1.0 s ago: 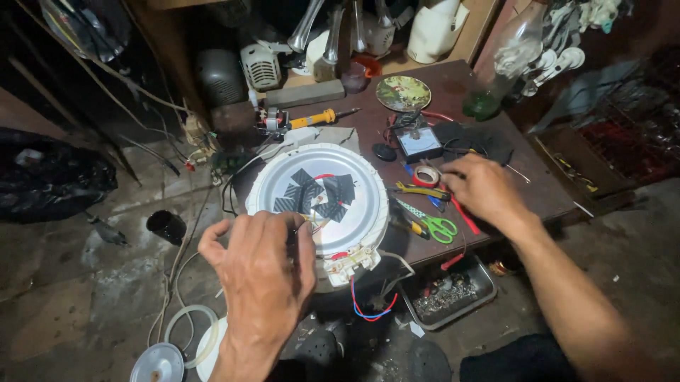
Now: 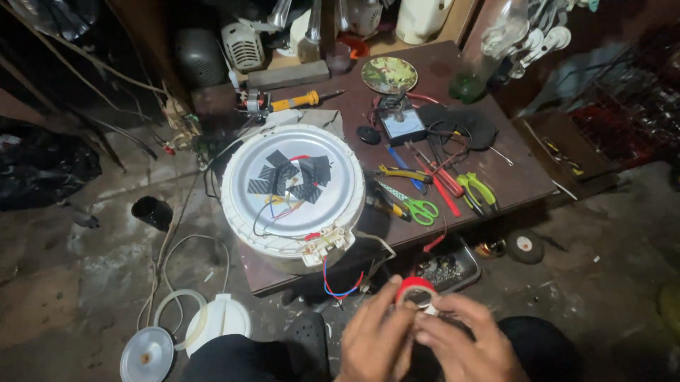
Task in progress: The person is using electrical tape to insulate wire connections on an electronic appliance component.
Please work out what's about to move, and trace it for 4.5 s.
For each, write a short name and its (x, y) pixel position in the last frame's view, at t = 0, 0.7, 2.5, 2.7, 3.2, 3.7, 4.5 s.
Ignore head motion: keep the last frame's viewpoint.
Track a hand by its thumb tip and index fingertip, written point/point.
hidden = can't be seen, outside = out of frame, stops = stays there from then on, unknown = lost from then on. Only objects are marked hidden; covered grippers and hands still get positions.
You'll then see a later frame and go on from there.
roll of red electrical tape: (415, 294) (397, 323) hidden (433, 235) (422, 213) (413, 192) hidden
short strip of red tape: hidden hidden hidden hidden (476, 199) (468, 246) (376, 217)
left hand: (410, 326)/(412, 302) (373, 339)/(393, 330) (444, 286)/(451, 266) (459, 260)/(455, 256) (426, 209)/(425, 195) (456, 253)/(433, 234) (253, 279)/(248, 263)
right hand: (427, 335)/(421, 320) (415, 330)/(414, 324) (507, 234)/(499, 235) (528, 213)/(536, 213) (521, 247)/(484, 199) (493, 301)/(485, 242) (378, 226)/(387, 203)

